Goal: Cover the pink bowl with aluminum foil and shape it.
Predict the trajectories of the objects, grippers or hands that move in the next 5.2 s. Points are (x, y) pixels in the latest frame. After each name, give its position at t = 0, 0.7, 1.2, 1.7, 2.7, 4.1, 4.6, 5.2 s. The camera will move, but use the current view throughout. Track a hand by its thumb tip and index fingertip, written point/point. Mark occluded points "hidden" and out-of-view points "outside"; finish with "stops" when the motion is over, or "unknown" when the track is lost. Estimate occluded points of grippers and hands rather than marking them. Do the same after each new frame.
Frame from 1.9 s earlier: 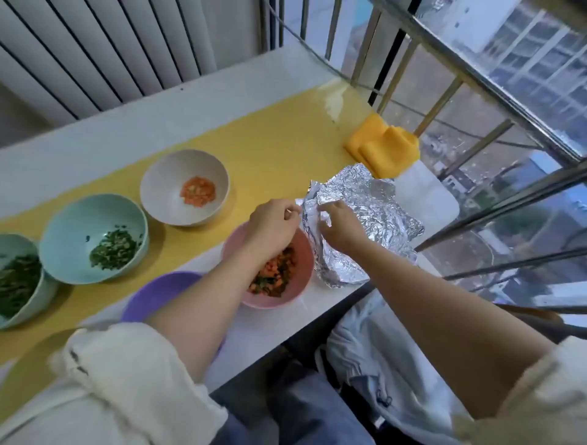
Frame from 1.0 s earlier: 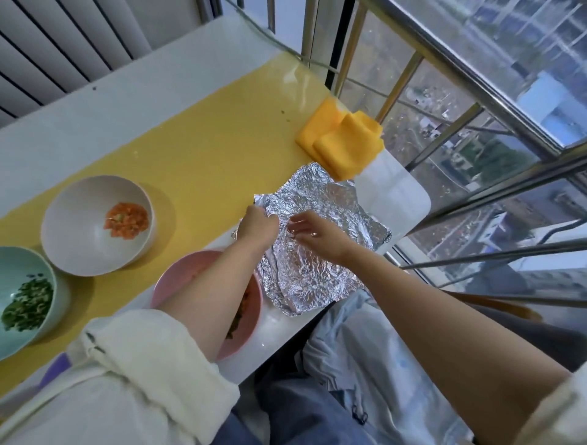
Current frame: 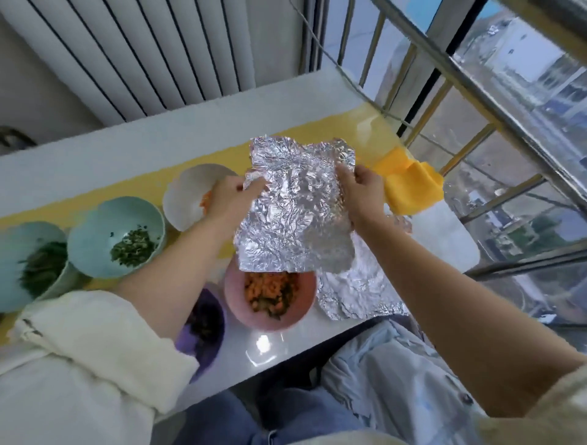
aluminum foil sheet: (297, 206) outside outside outside outside outside outside outside
left hand: (267, 175)/(256, 192) outside outside outside outside outside outside outside
right hand: (338, 163)/(344, 182) outside/(8, 323) outside outside outside outside outside outside

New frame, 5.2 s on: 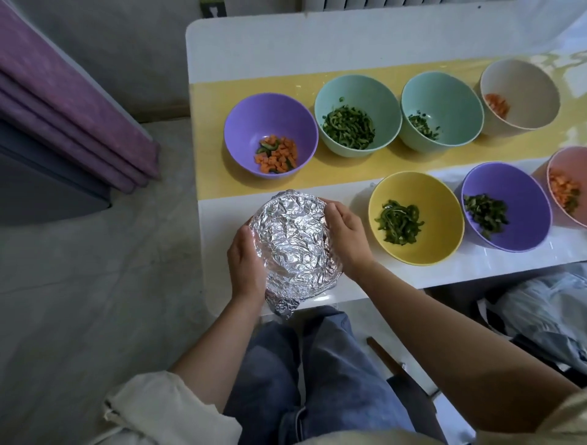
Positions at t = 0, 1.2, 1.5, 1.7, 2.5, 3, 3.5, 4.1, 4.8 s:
aluminum foil sheet: (293, 248) (289, 240) (291, 239) (292, 239) (296, 235) (299, 229) stops
pink bowl: (292, 250) (288, 243) (291, 241) (292, 241) (296, 237) (299, 231) stops
left hand: (246, 227)/(261, 228) (239, 226)/(256, 225) (252, 203)/(257, 191) (249, 209)/(258, 200) (249, 239)/(234, 221) (251, 210)/(262, 204) (246, 253)/(257, 272) (269, 254)/(276, 270) (269, 258)/(274, 270)
right hand: (325, 205)/(310, 204) (318, 197)/(304, 204) (321, 197)/(314, 179) (308, 194)/(298, 186) (332, 205)/(340, 186) (338, 195)/(326, 194) (281, 287)/(285, 270) (283, 272)/(289, 277) (288, 274)/(295, 280)

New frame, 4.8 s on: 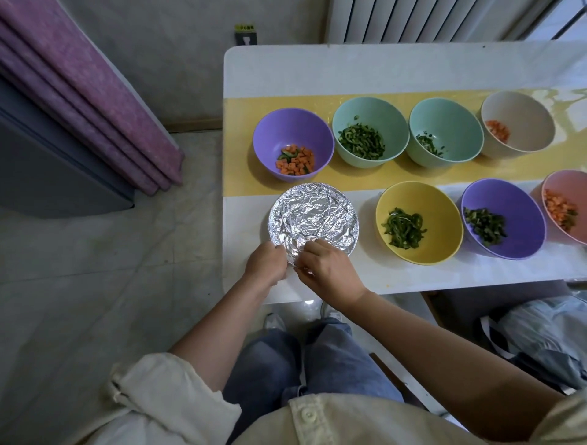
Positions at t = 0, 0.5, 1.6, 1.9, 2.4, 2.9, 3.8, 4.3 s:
aluminum foil sheet: (314, 221) (311, 223) (306, 221) (305, 220) (300, 218) stops
pink bowl: (313, 226) (311, 227) (306, 225) (306, 224) (300, 222) stops
left hand: (284, 249)/(288, 260) (281, 249)/(283, 265) (275, 252)/(280, 259) (273, 248)/(278, 258) (277, 244)/(277, 257) (274, 244)/(278, 254) (276, 247)/(278, 261) (267, 245)/(272, 259)
right hand: (301, 264)/(307, 269) (300, 264)/(309, 271) (283, 257)/(296, 267) (279, 257)/(290, 264) (285, 258)/(292, 267) (285, 260)/(284, 260) (288, 261)/(288, 261) (288, 259)/(298, 269)

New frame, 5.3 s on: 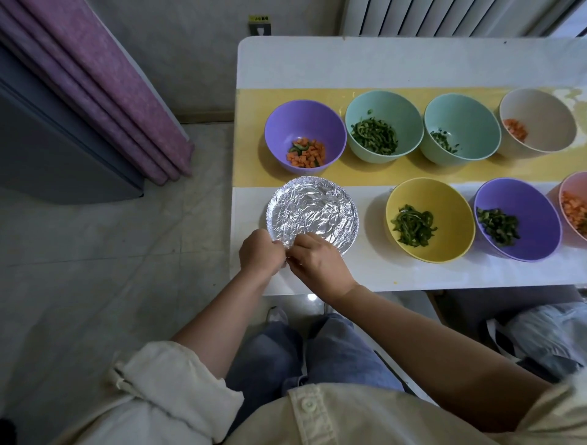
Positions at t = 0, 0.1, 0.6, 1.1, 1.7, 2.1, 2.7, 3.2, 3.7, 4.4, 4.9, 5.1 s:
aluminum foil sheet: (312, 215) (313, 214) (310, 214) (311, 215) (307, 216) (307, 215) (306, 213) (301, 211) (302, 211) (300, 211) stops
pink bowl: (312, 218) (313, 218) (310, 218) (311, 219) (307, 220) (307, 218) (306, 217) (301, 215) (303, 215) (300, 215) stops
left hand: (276, 244)/(277, 252) (276, 240)/(278, 249) (269, 233)/(270, 246) (280, 249)/(285, 257) (273, 244)/(279, 252) (282, 251)/(289, 261) (274, 243)/(277, 257) (279, 238)/(283, 258) (275, 249)/(282, 257) (279, 253)/(285, 259) (270, 245)/(279, 256) (268, 241)/(277, 255)
right hand: (290, 255)/(290, 259) (293, 254)/(292, 257) (301, 254)/(307, 261) (292, 253)/(301, 263) (296, 262)/(306, 259) (289, 255)/(298, 262) (280, 257)/(291, 257) (291, 254)/(299, 260) (286, 257)/(293, 260) (288, 254)/(298, 260) (283, 256)/(293, 251) (301, 254)/(305, 256)

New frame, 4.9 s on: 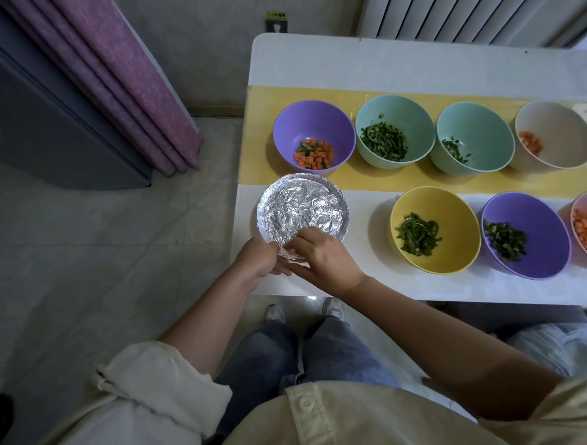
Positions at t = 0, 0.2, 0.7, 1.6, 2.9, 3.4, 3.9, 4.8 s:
aluminum foil sheet: (303, 212) (301, 214) (302, 212) (297, 212) (300, 212) (297, 216) (299, 221) (298, 225)
pink bowl: (303, 216) (301, 217) (302, 216) (297, 215) (300, 216) (297, 220) (299, 223) (298, 227)
left hand: (271, 245)/(279, 257) (270, 240)/(277, 255) (275, 243)/(282, 256) (279, 243)/(283, 265) (273, 250)/(280, 255) (261, 215)/(251, 221) (262, 194)/(271, 185) (260, 199)/(269, 206)
right hand: (283, 257)/(293, 253) (302, 256)/(305, 259) (287, 253)/(296, 260) (290, 253)/(295, 259) (284, 252)/(293, 260) (301, 231)/(302, 221) (333, 194)/(321, 188) (323, 182)/(313, 191)

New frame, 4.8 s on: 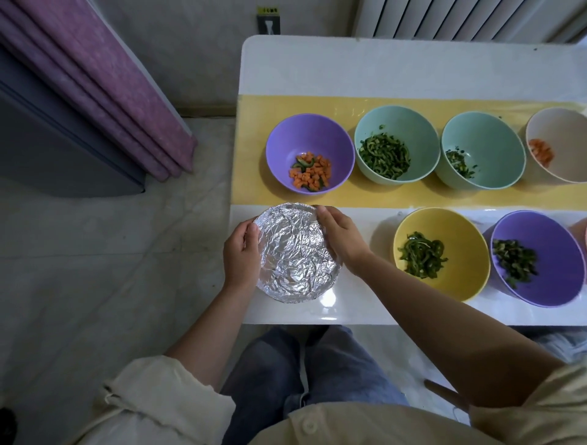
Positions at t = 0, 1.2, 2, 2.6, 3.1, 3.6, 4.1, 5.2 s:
aluminum foil sheet: (294, 252) (287, 255) (288, 261) (292, 274) (278, 254) (314, 145) (366, 35) (337, 55)
pink bowl: (294, 254) (287, 257) (288, 262) (292, 275) (278, 256) (314, 150) (365, 41) (337, 60)
left hand: (253, 226)/(263, 233) (243, 236)/(251, 224) (246, 230)/(252, 219) (264, 229)/(274, 225) (242, 213)/(252, 209) (263, 110)/(278, 124) (323, 30)/(329, 44) (320, 71)/(317, 84)
right hand: (320, 206)/(310, 214) (329, 235)/(316, 230) (320, 226)/(310, 222) (301, 226)/(297, 224) (311, 216)/(300, 217) (360, 134)/(332, 142) (403, 54)/(392, 62) (358, 76)/(370, 85)

